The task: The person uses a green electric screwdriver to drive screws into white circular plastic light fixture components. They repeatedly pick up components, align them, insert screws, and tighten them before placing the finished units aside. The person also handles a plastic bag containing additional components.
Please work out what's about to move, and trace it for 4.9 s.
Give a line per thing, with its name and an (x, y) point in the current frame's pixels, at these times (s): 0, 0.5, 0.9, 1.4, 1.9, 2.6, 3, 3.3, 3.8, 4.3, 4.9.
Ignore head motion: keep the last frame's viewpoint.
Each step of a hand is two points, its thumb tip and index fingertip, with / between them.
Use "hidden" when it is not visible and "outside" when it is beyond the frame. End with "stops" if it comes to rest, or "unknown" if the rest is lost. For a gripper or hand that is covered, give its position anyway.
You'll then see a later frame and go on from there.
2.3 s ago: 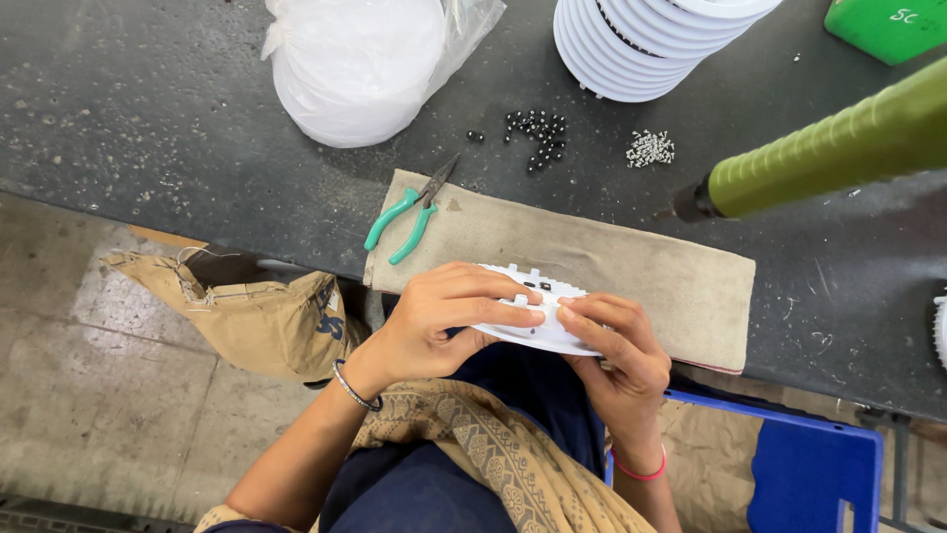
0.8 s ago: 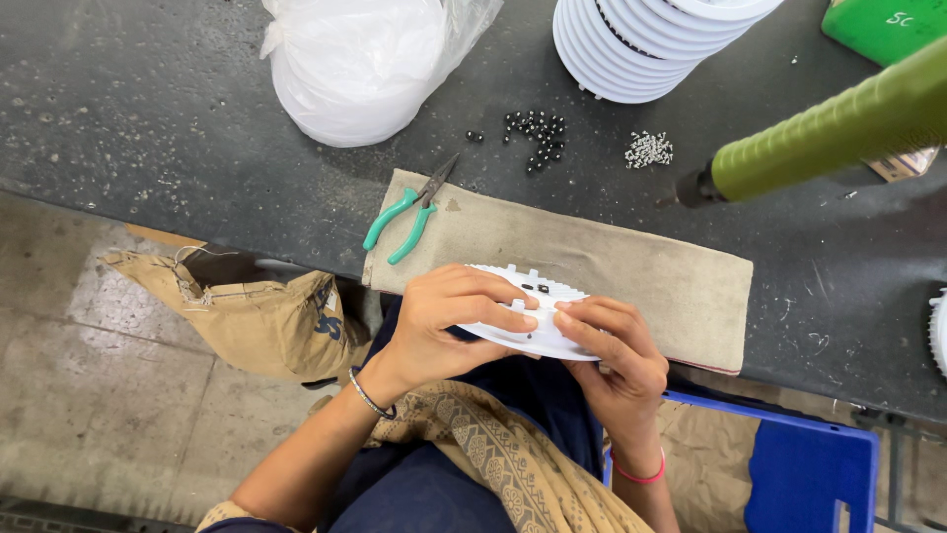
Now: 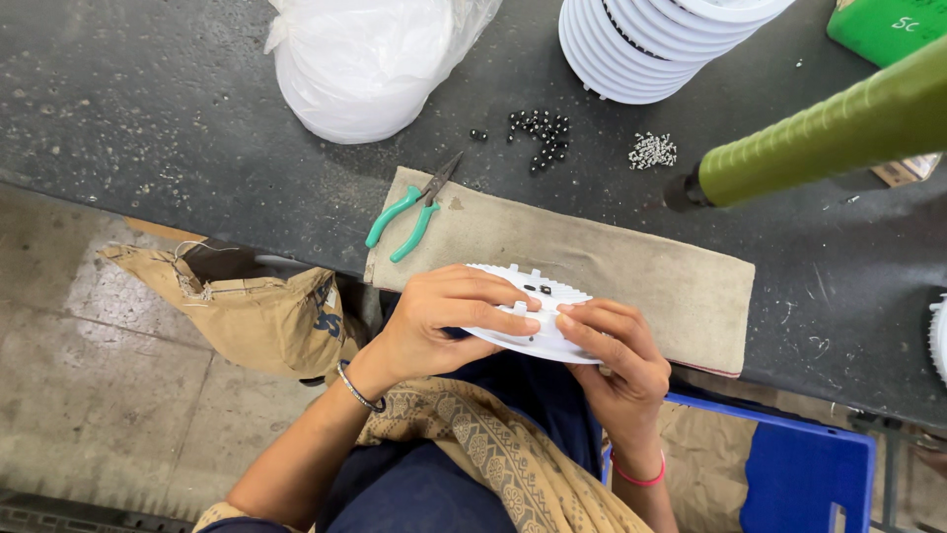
white round plastic light fixture: (534, 314) (535, 314) (535, 315) (536, 313) (538, 310) (540, 311) (540, 311) (541, 313) (530, 243) (507, 219) (583, 305)
left hand: (511, 342)/(527, 326) (514, 344)/(527, 328) (508, 341)/(528, 328) (509, 336)/(530, 325) (513, 330)/(533, 316) (511, 333)/(533, 315) (514, 334)/(534, 316) (515, 335)/(534, 317) (507, 242)/(509, 208) (486, 194)/(479, 164) (553, 315)/(586, 303)
right hand: (556, 350)/(563, 322) (558, 349)/(566, 322) (557, 349)/(565, 321) (558, 346)/(567, 317) (559, 339)/(570, 312) (557, 339)/(570, 310) (556, 341)/(570, 312) (557, 342)/(570, 311) (555, 292)/(642, 236) (515, 278)/(607, 227) (670, 238)/(681, 219)

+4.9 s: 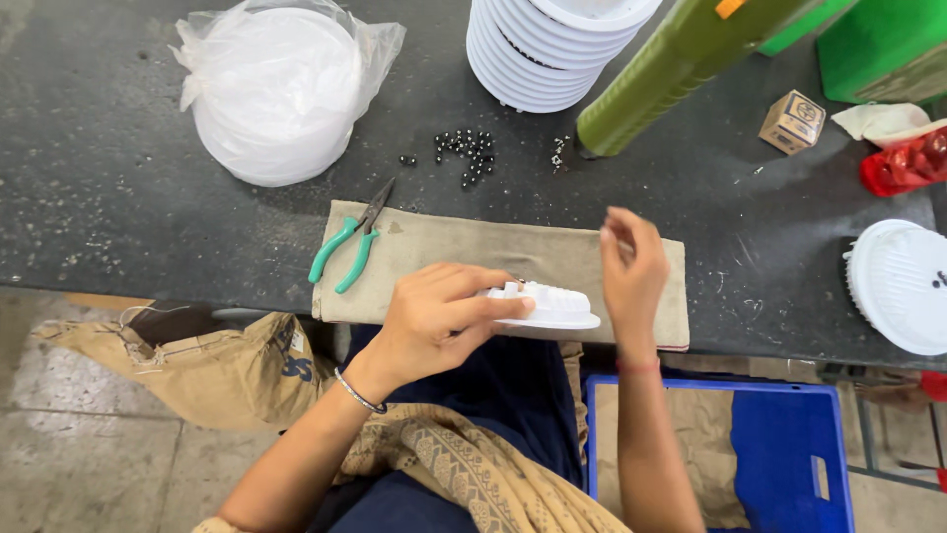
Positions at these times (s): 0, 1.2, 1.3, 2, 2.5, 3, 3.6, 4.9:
white round plastic light fixture: (521, 306) (520, 294) (520, 295) (523, 295) (520, 300) (503, 314) (505, 316) (524, 293)
green electric screwdriver: (684, 47) (684, 47) (684, 47) (684, 47) (684, 47) (684, 47) (684, 47) (804, 82)
small silver screw: hidden hidden hidden (582, 182) (560, 235) (524, 325) (524, 326) hidden
left hand: (496, 321)/(522, 304) (499, 310)/(514, 289) (499, 311)/(514, 288) (501, 313)/(516, 289) (501, 316)/(516, 296) (495, 332)/(505, 289) (497, 330)/(506, 285) (513, 308)/(523, 278)
right hand: (604, 232)/(611, 213) (612, 190)/(614, 180) (602, 189)/(610, 185) (587, 182)/(584, 174) (586, 187)/(588, 179) (552, 330)/(535, 312) (548, 329)/(531, 317) (675, 93)/(681, 130)

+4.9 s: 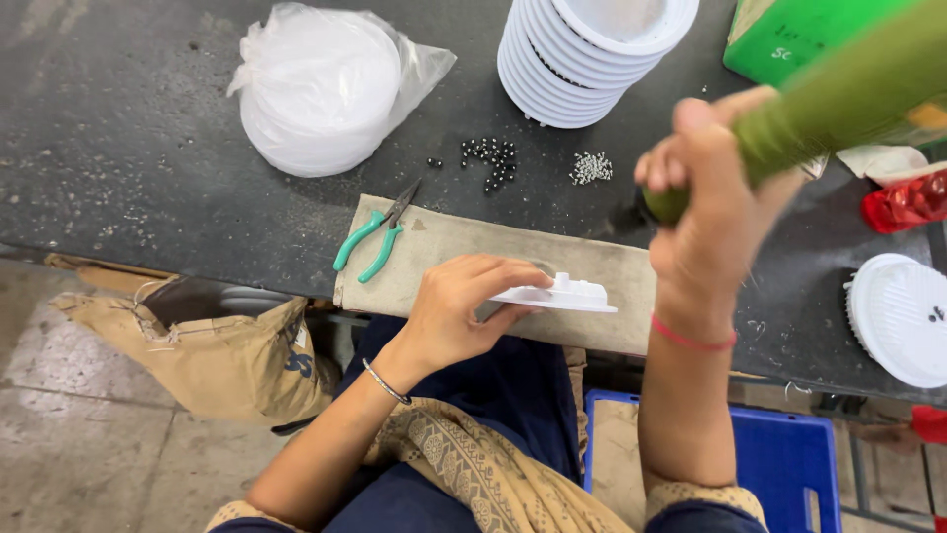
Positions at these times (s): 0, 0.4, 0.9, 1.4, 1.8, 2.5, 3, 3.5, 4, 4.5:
white round plastic light fixture: (542, 295) (546, 292) (546, 294) (546, 294) (547, 295) (542, 287) (532, 301) (511, 257) (526, 310) (521, 320)
green electric screwdriver: (821, 116) (795, 258) (781, 248) (791, 250) (788, 247) (784, 228) (818, 174) (702, 77) stops
left hand: (529, 310)/(542, 279) (532, 308)/(549, 280) (534, 309)/(551, 280) (533, 310)/(551, 282) (533, 311)/(552, 283) (536, 304)/(542, 231) (508, 315)/(530, 274) (456, 256)/(445, 221) (502, 328)/(498, 269) (484, 337)/(520, 322)
right hand: (705, 110)/(707, 146) (765, 231)/(719, 269) (728, 227)/(699, 267) (739, 225)/(706, 265) (724, 229)/(699, 267) (687, 217)/(685, 265) (711, 164)/(710, 196) (562, 304)/(583, 266) (550, 326)/(556, 292) (584, 371)/(599, 299)

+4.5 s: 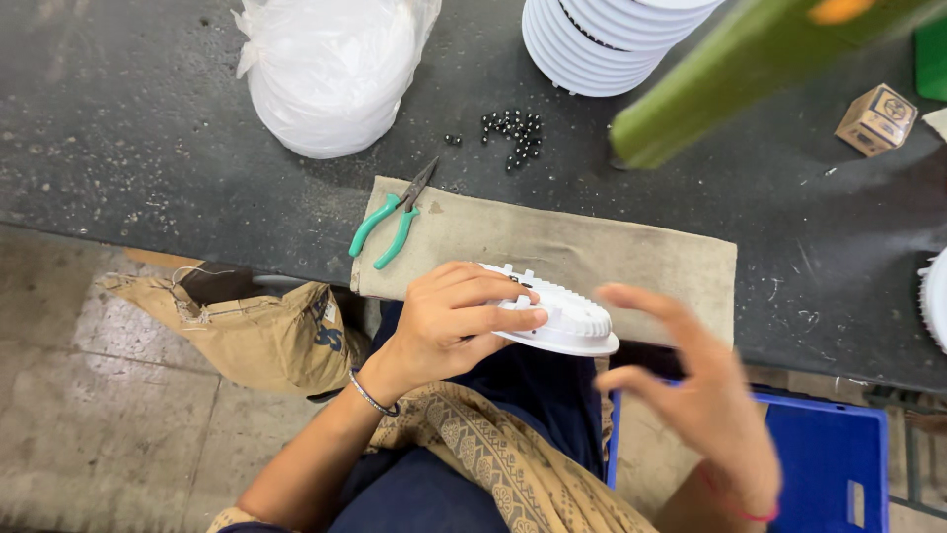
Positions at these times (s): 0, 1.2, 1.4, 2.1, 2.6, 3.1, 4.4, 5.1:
white round plastic light fixture: (539, 312) (549, 312) (551, 311) (539, 316) (535, 321) (532, 322) (546, 292) (548, 291)
green electric screwdriver: (762, 52) (762, 52) (762, 52) (762, 52) (762, 52) (762, 52) (898, 306) (870, 296)
small silver screw: hidden hidden (646, 148) (602, 228) (547, 328) (548, 333) hidden hidden
left hand: (500, 329)/(537, 316) (505, 330)/(531, 313) (517, 328)/(535, 308) (508, 327)/(537, 309) (519, 329)/(538, 301) (520, 330)/(540, 295) (542, 300)/(556, 271) (548, 299)/(562, 273)
right hand: (606, 369)/(624, 292) (658, 159)/(659, 152) (651, 144)/(653, 138) (690, 205)/(692, 193) (577, 341)/(560, 322) (574, 345)/(557, 328) outside/(820, 311) (852, 258)/(782, 288)

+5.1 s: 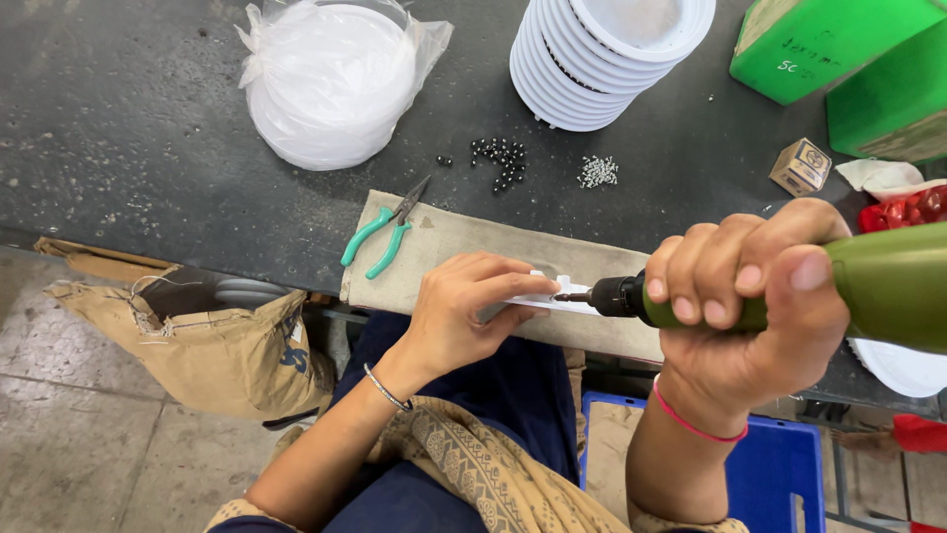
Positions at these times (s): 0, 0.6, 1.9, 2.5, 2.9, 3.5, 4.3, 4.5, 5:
white round plastic light fixture: (549, 295) (545, 298) (590, 307) (790, 300) (804, 288) stops
green electric screwdriver: (829, 287) (823, 292) (658, 50) stops
left hand: (537, 311)/(552, 285) (541, 317)/(544, 259) (509, 281)/(506, 240) (501, 288)/(497, 245) (463, 283)/(464, 250) (456, 283)/(458, 253) (525, 15)/outside outside (450, 32)/(440, 8)
right hand: (811, 259)/(752, 290) (773, 263)/(740, 300) (625, 361)/(598, 305) (756, 334)/(749, 321) (765, 361)/(775, 349) (656, 278)/(665, 264) (656, 252)/(657, 244) stops

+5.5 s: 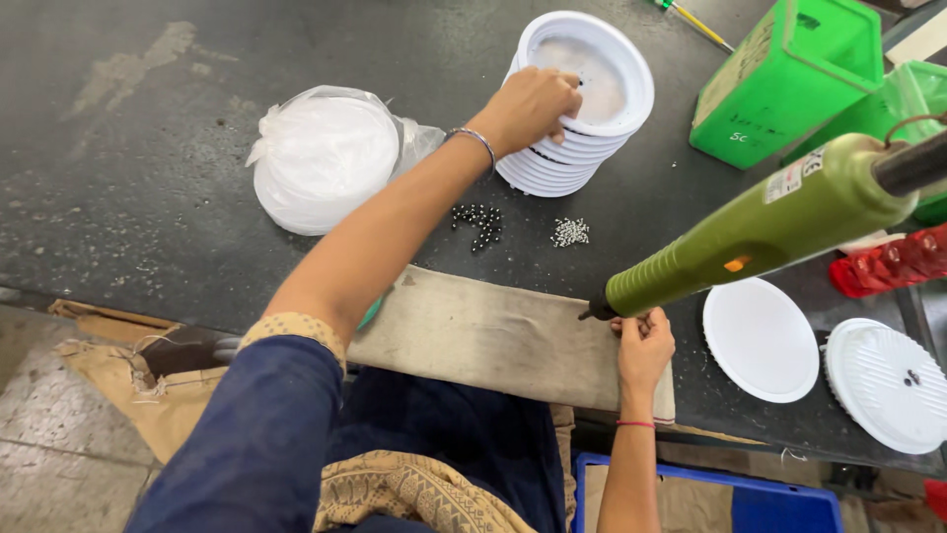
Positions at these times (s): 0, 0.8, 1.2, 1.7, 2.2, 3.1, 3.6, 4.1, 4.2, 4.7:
white round ribbed fixture housing: (586, 74) (428, 152) (486, 323) (503, 343) stops
green electric screwdriver: (755, 234) (755, 234) (755, 234) (755, 234) (755, 234) (673, 288) (659, 298) (686, 286) (684, 287) (666, 303)
left hand: (566, 135)/(568, 114) (363, 144)/(375, 149) (447, 361)/(458, 343) (466, 396)/(455, 353) (490, 411)/(460, 300) stops
right hand: (629, 308)/(628, 308) (627, 305)/(627, 297) (560, 340)/(559, 318) (590, 344)/(594, 326) (656, 332)/(683, 286) (567, 262)/(583, 274) (555, 268)/(570, 276) (582, 260)/(597, 272) (579, 262)/(595, 273) (571, 270)/(584, 280)

